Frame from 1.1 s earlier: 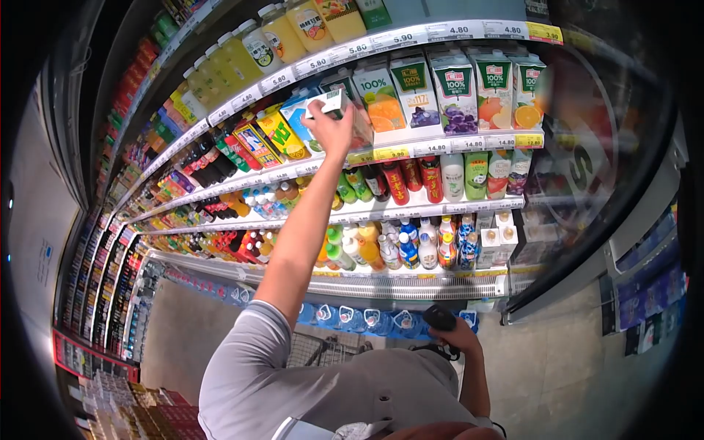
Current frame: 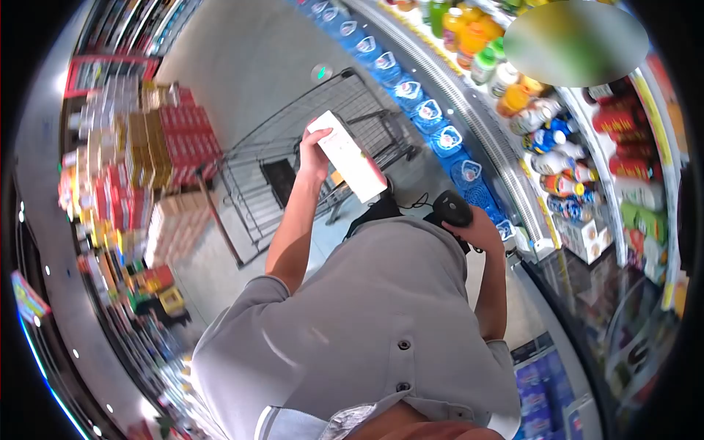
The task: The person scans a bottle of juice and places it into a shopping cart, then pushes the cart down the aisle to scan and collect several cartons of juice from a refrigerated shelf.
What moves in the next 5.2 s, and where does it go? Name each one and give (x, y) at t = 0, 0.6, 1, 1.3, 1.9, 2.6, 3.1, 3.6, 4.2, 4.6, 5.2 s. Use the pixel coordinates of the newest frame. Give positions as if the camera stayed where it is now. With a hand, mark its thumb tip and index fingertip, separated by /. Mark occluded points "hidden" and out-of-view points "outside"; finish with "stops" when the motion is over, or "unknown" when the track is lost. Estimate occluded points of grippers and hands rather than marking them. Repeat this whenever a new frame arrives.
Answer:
peach juice carton: (348, 157) (279, 190) (247, 185) (247, 184) (249, 175) (257, 161) (340, 161) (348, 169) (344, 150) stops
black barcode scanner: (452, 211) (358, 188) (335, 188) (336, 196) (348, 205) (350, 198) (387, 222) (373, 216) (383, 207) (429, 210) (506, 210)
wire shopping cart: (299, 159) (299, 159) (299, 159) (299, 159) (299, 159) (299, 159) (299, 159) (299, 159) (303, 151) (304, 146) (326, 140)
left hand: (326, 131)/(328, 119) (252, 176)/(270, 156) (235, 167)/(244, 144) (235, 164)/(241, 143) (239, 155)/(238, 137) (239, 148)/(255, 125) (350, 167)/(343, 139) (339, 174)/(341, 173) (361, 168)/(362, 164) (361, 149)/(357, 150) (413, 162)/(413, 152)
right hand: (445, 226)/(451, 213) (354, 205)/(359, 188) (329, 210)/(333, 194) (334, 213)/(334, 213) (344, 218)/(348, 222) (343, 213)/(344, 213) (378, 232)/(378, 238) (363, 225)/(365, 232) (374, 217)/(372, 222) (423, 219)/(418, 231) (494, 219)/(490, 225)

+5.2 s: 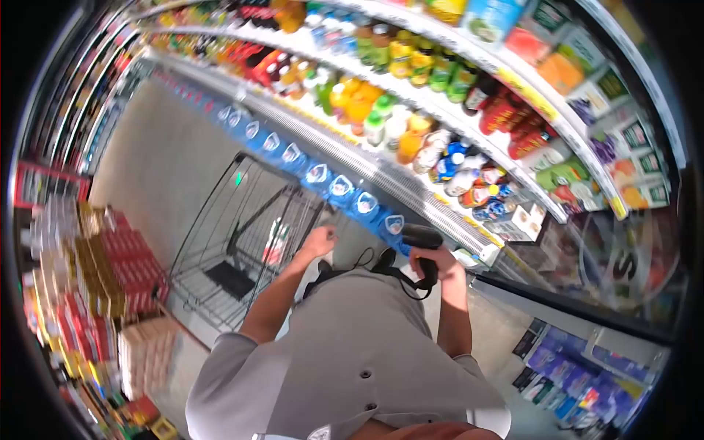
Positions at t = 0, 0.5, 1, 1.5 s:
light blue drink carton: (492, 15) (492, 15) (492, 8) (465, 18)
black barcode scanner: (422, 241) (453, 234) (476, 258) (468, 248)
left hand: (337, 237)/(335, 229) (488, 49)/(474, 12) (527, 13)/outside (498, 29)/outside
right hand: (415, 253)/(415, 259) (447, 244)/(444, 242) (468, 261)/(465, 263) (462, 255)/(458, 253)

